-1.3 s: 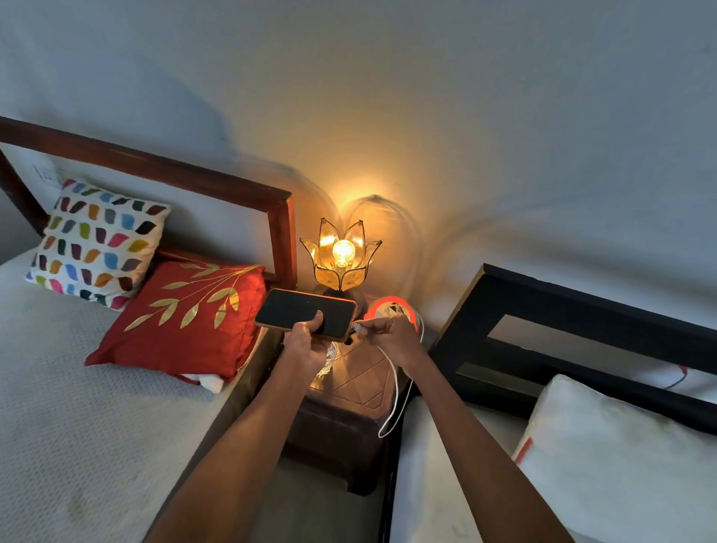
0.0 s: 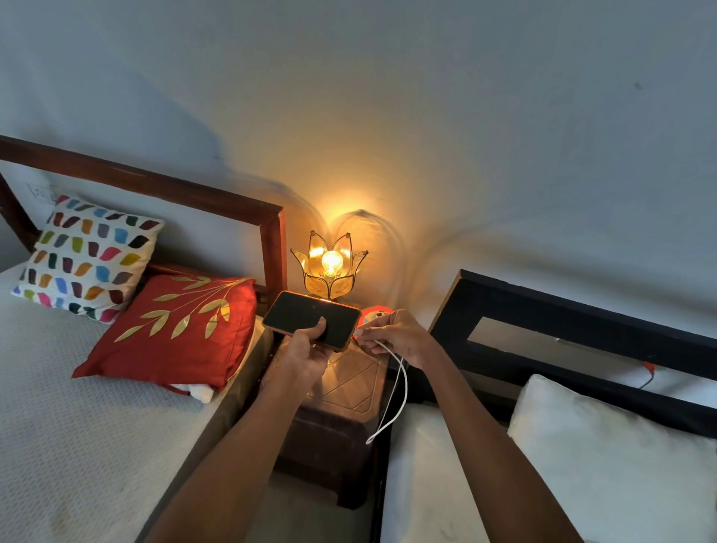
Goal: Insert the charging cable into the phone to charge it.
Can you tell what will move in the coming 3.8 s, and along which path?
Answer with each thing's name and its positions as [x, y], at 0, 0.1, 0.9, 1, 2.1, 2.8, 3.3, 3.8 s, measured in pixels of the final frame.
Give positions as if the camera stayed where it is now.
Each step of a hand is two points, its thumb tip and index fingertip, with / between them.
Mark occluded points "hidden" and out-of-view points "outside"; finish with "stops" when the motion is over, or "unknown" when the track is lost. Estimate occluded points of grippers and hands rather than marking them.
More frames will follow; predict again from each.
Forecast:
black smartphone in an orange case: [311, 320] [312, 319] [325, 321] [329, 322] [359, 377] [356, 374] stops
white charging cable: [404, 392] [403, 394] [402, 412] [402, 412] [354, 455] [354, 436] stops
left hand: [329, 325]/[319, 321] [330, 325]/[319, 321] [342, 331]/[329, 321] [344, 333]/[330, 321] [344, 378]/[349, 370] [342, 379]/[345, 373] [346, 380]/[348, 373] [345, 387]/[341, 374]
right hand: [357, 334]/[358, 336] [357, 337]/[358, 340] [359, 352]/[369, 349] [361, 353]/[371, 349] [376, 380]/[368, 382] [371, 377]/[368, 383] [371, 377]/[369, 376] [373, 386]/[374, 384]

